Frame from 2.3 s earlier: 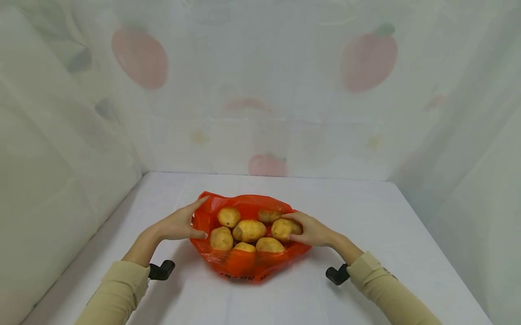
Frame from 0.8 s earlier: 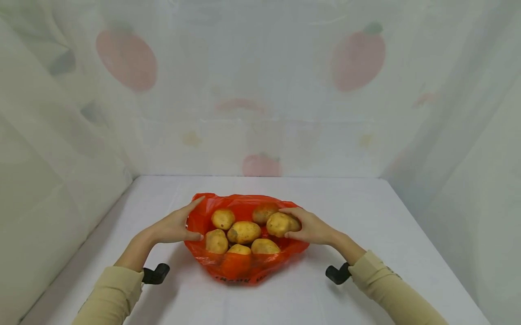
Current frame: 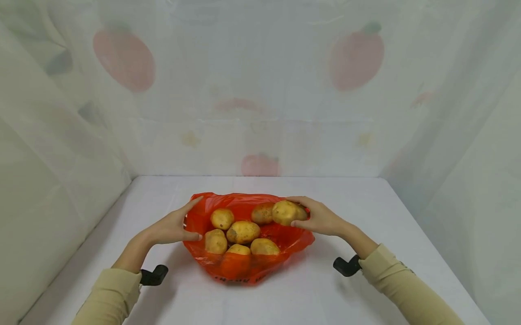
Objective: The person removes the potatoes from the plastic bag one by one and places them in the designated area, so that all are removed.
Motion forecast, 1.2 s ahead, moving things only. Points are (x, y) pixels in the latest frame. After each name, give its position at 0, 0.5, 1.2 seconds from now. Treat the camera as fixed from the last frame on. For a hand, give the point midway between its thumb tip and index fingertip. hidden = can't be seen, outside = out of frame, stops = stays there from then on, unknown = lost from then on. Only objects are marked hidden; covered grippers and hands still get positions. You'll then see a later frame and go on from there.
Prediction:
yellow potato: (289, 213) (296, 202) (308, 191)
right hand: (283, 213) (293, 202) (304, 192)

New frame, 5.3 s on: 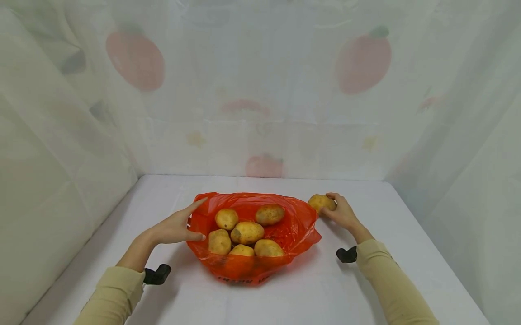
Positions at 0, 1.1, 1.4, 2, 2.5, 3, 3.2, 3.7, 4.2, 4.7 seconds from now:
right hand: (320, 203) (322, 199) (322, 195) (318, 191) (307, 189) (298, 196) (291, 203) (279, 218) (271, 232) (264, 239)

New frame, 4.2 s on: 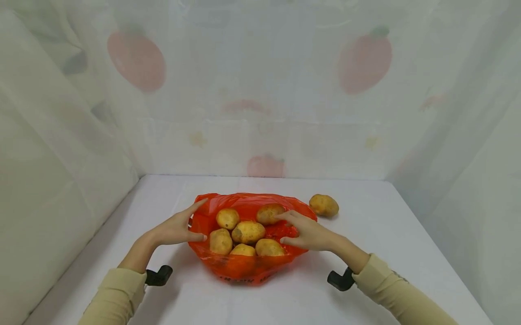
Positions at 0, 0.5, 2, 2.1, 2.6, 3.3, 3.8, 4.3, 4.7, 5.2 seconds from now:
yellow potato: (269, 248) (269, 248) (270, 252) (270, 252) (270, 248) (271, 242) (273, 234) (277, 226) (284, 217) (296, 209)
right hand: (272, 231) (265, 238) (263, 252) (263, 253) (263, 246) (264, 237) (267, 230) (272, 222) (279, 213) (291, 205)

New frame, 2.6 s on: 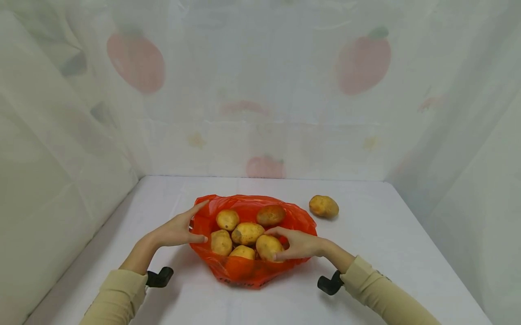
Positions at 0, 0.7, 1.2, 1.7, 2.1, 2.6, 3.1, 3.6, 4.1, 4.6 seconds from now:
yellow potato: (270, 249) (271, 244) (273, 236) (277, 227) (284, 219) (296, 210) (310, 201) (322, 197) (330, 195) (338, 196)
right hand: (263, 248) (264, 239) (267, 231) (272, 224) (279, 215) (291, 206) (306, 198) (319, 192) (326, 190) (334, 191)

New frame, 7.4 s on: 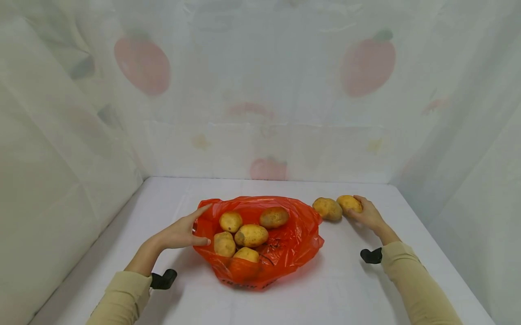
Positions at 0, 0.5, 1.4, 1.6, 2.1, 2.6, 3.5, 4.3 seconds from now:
right hand: (347, 204) (349, 202) (347, 197) (345, 197) (336, 197) (320, 199) (292, 215) (269, 233)

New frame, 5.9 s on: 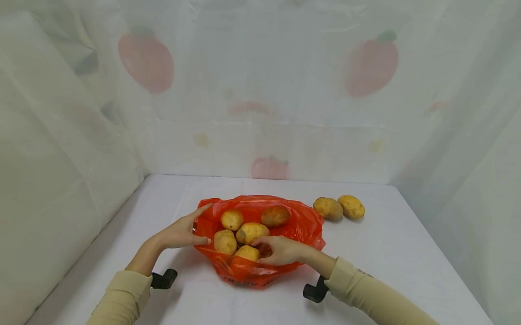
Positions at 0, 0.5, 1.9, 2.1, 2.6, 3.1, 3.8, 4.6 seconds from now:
yellow potato: (247, 255) (247, 255) (249, 259) (252, 259) (260, 255) (266, 248) (278, 233) (303, 215)
right hand: (249, 257) (242, 258) (242, 262) (243, 263) (253, 256) (261, 247) (273, 231) (302, 213)

